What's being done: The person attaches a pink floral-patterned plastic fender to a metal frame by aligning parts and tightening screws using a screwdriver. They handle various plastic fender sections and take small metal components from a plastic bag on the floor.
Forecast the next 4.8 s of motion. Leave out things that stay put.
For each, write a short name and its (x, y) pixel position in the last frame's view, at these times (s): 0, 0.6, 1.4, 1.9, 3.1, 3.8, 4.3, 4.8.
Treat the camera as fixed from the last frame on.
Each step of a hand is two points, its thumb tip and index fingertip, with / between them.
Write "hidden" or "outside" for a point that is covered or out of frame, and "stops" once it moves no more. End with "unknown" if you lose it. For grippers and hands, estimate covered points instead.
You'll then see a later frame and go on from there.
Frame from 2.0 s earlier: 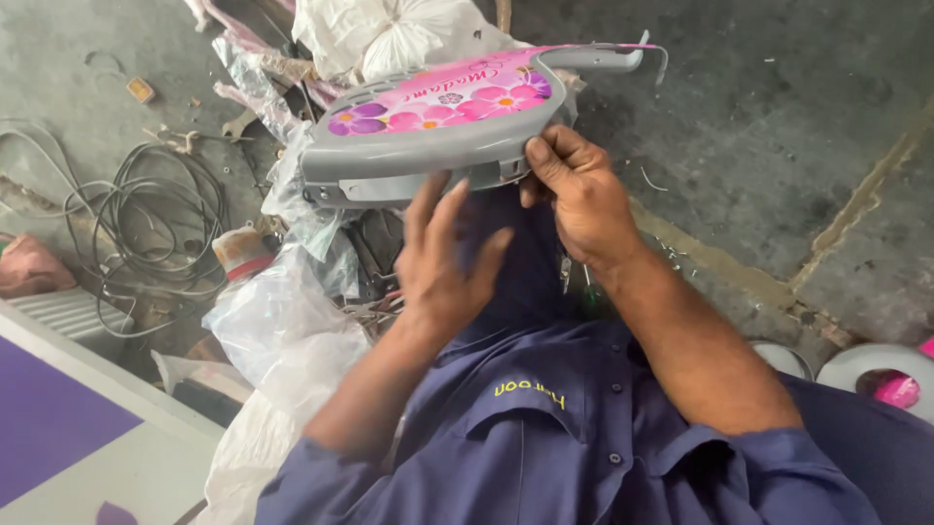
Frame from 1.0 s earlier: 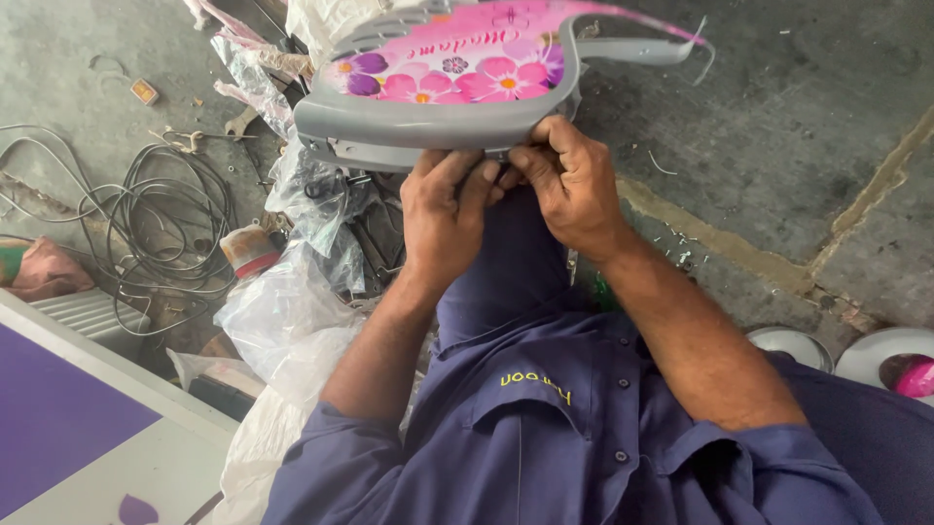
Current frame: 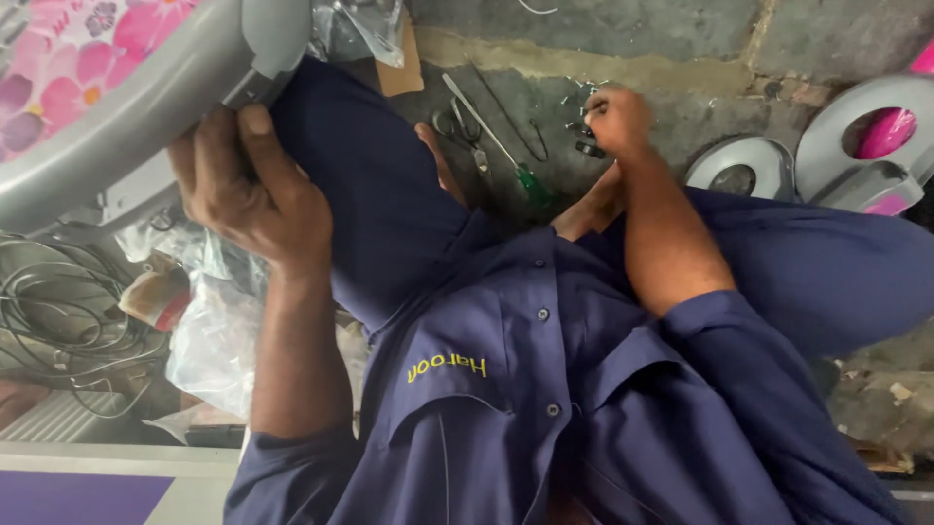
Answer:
pink floral and gray plastic fender: (117, 88) (129, 97) (97, 84) (101, 81) (114, 86) (99, 92) (116, 90) (103, 77)
long green-handled screwdriver: (498, 143) (498, 143) (498, 143) (498, 143) (498, 143) (498, 143) (491, 171) (491, 169)
left hand: (243, 107)/(232, 87) (239, 118)/(227, 101) (252, 132)/(234, 121) (254, 131)/(235, 117) (262, 130)/(240, 107) (247, 129)/(224, 114) (257, 129)/(236, 112) (255, 118)/(231, 98)
right hand: (594, 109)/(591, 101) (593, 115)/(597, 112) (400, 113)/(394, 97) (283, 117)/(283, 105) (276, 96)/(291, 103) (512, 205)/(517, 174) (503, 184)/(515, 175) (583, 229)/(586, 179)

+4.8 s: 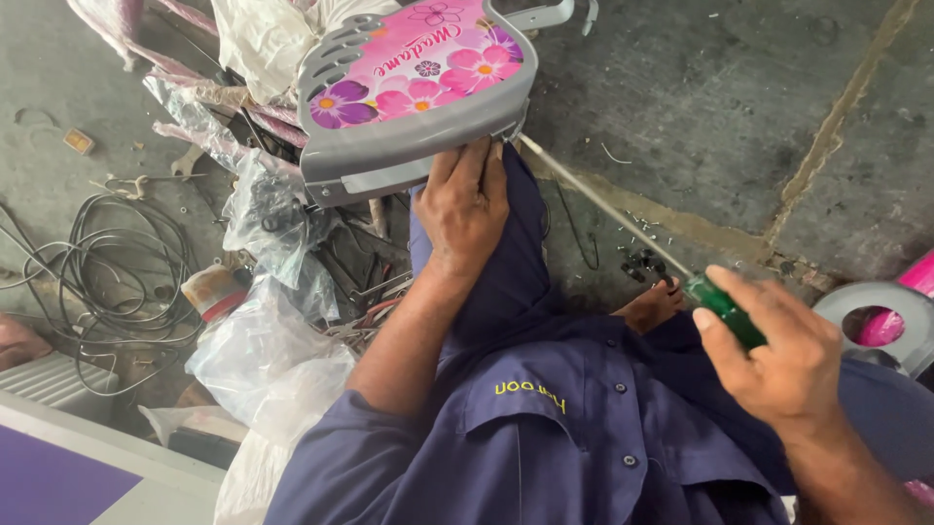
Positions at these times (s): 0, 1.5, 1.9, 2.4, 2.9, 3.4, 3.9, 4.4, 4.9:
pink floral and gray plastic fender: (420, 88) (427, 91) (425, 85) (426, 86) (429, 91) (420, 82) (422, 81) (425, 83) (455, 79)
long green-handled screwdriver: (642, 238) (643, 255) (641, 245) (619, 243) (626, 258) (623, 254) (604, 243) (612, 256) (600, 257)
left hand: (495, 145)/(488, 127) (498, 150)/(493, 130) (498, 150)/(496, 128) (496, 148)/(494, 128) (496, 151)/(493, 131) (492, 151)/(489, 130) (495, 149)/(490, 128) (495, 154)/(492, 134) (472, 107)/(474, 95)
right hand: (703, 305)/(719, 266) (672, 328)/(675, 285) (666, 332)/(670, 290) (669, 323)/(684, 292) (664, 340)/(679, 301) (675, 320)/(683, 281) (663, 324)/(683, 287) (685, 311)/(684, 286) (615, 285)/(622, 261)

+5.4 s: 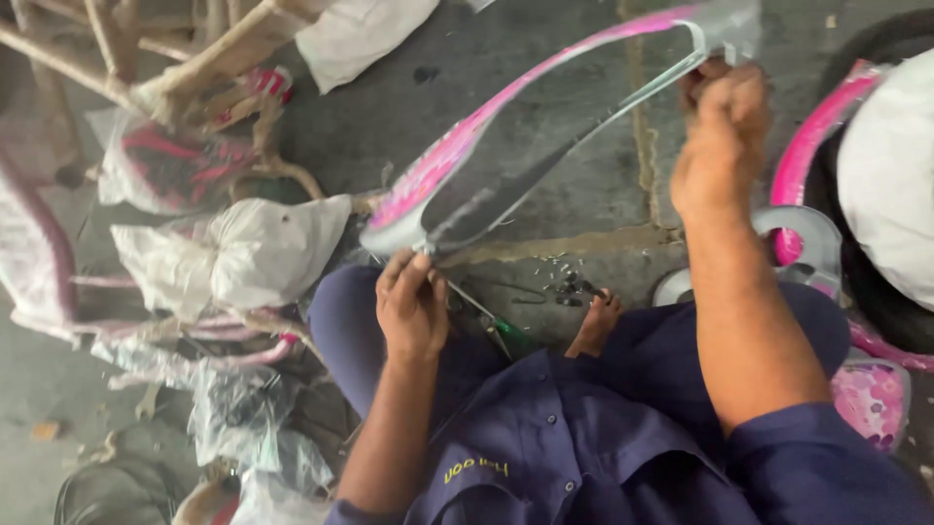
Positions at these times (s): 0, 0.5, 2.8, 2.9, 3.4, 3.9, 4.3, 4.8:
pink floral and gray plastic fender: (489, 168) (538, 231) hidden hidden (449, 171) (423, 151) (423, 157) (424, 158)
left hand: (419, 261)/(422, 254) (484, 319)/(475, 307) unknown
right hand: (727, 93)/(724, 71) (671, 139)/(662, 134) (573, 279)/(570, 275) (575, 279)/(571, 277) (568, 278)/(569, 272) (504, 200)/(503, 191) (467, 193)/(467, 185) (464, 188)/(469, 182)

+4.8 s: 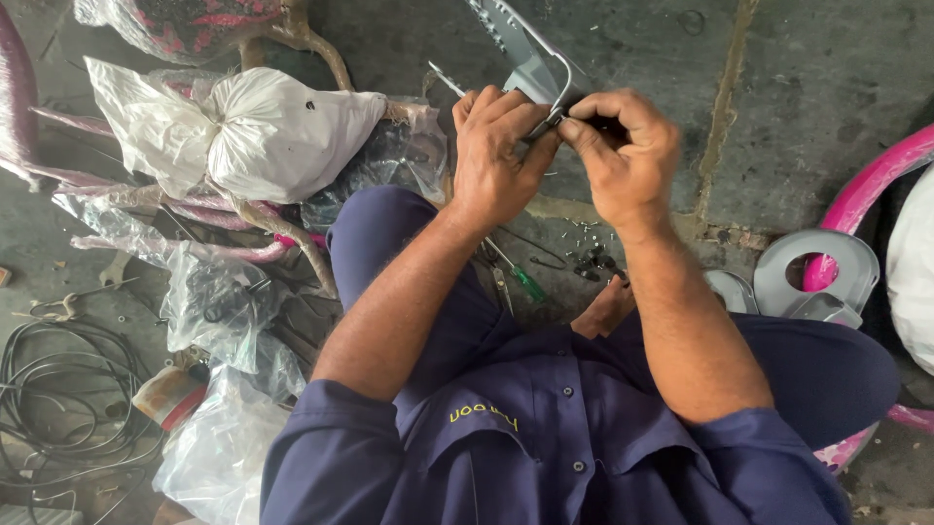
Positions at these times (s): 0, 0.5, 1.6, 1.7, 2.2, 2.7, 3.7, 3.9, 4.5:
pink floral and gray plastic fender: (525, 66) (527, 67) (526, 70) (521, 69) (504, 62) (495, 58) stops
long green-handled screwdriver: (509, 261) (509, 261) (509, 261) (509, 261) (507, 259) (651, 212) (675, 234) stops
small metal screw: (563, 117) (563, 113) (559, 113) (556, 113) (546, 114) (544, 117) stops
left hand: (557, 137)/(554, 117) (558, 139)/(556, 117) (558, 131)/(541, 121) (556, 127)/(538, 121) (553, 122)/(535, 115) (543, 129)/(530, 123) (535, 132)/(530, 122) stops
right hand: (565, 119)/(575, 113) (569, 113)/(579, 113) (558, 169)/(572, 167) (535, 228)/(541, 223) (522, 308)/(523, 291) (656, 282)/(664, 249) (714, 281)/(735, 252) (714, 285)/(733, 253) (715, 290)/(733, 257)

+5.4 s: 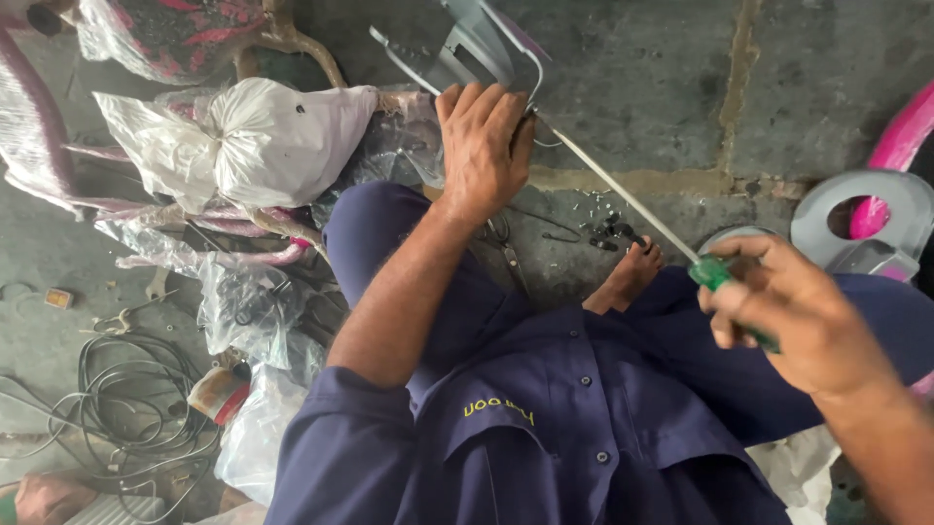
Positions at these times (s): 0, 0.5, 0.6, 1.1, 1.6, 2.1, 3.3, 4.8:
pink floral and gray plastic fender: (474, 52) (481, 59) (483, 60) (480, 59) (479, 58) (480, 60) (491, 60) (487, 73)
right hand: (732, 289)/(715, 261) (729, 294)/(733, 270) (728, 294)/(722, 271) (725, 303)/(732, 278) (710, 317)/(734, 276) (697, 304)/(716, 276) (707, 303)/(716, 280) (707, 285)/(698, 252)

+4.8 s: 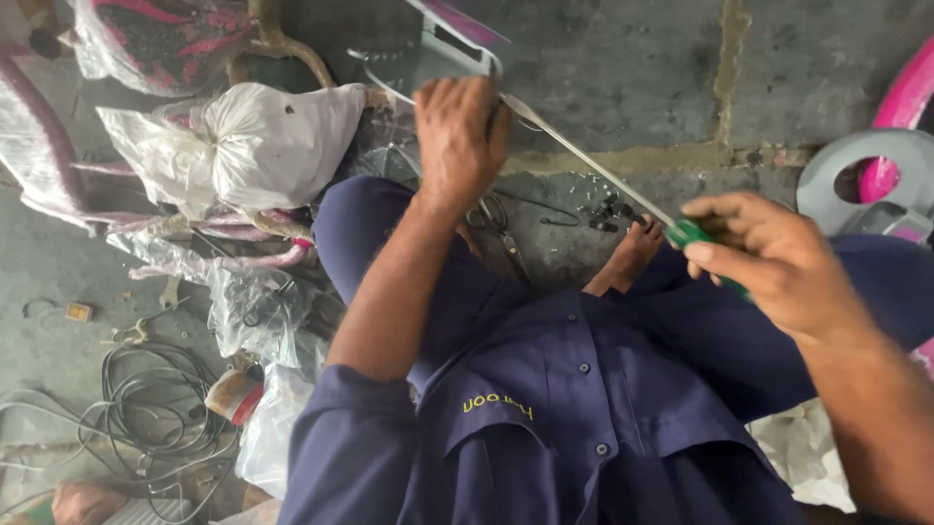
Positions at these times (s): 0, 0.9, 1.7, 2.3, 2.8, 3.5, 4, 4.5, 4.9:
pink floral and gray plastic fender: (442, 51) (696, 125) hidden hidden hidden hidden hidden hidden hidden
long green-handled screwdriver: (635, 197) (533, 245) stops
left hand: (501, 106)/(493, 91) (658, 148)/(643, 103) (355, 183)/(341, 172) (363, 182)/(345, 170) (412, 140)/(392, 130) (427, 123)/(408, 121) (471, 116)/(447, 105) (617, 148)/(613, 116) (597, 227)/(608, 196)
right hand: (695, 250)/(685, 217) (725, 165)/(735, 156) (781, 144)/(799, 111) (572, 186)/(573, 171) (628, 186)/(634, 177) (588, 223)/(574, 207) (655, 198)/(662, 182) (717, 231)/(735, 193) (631, 231)/(638, 194)

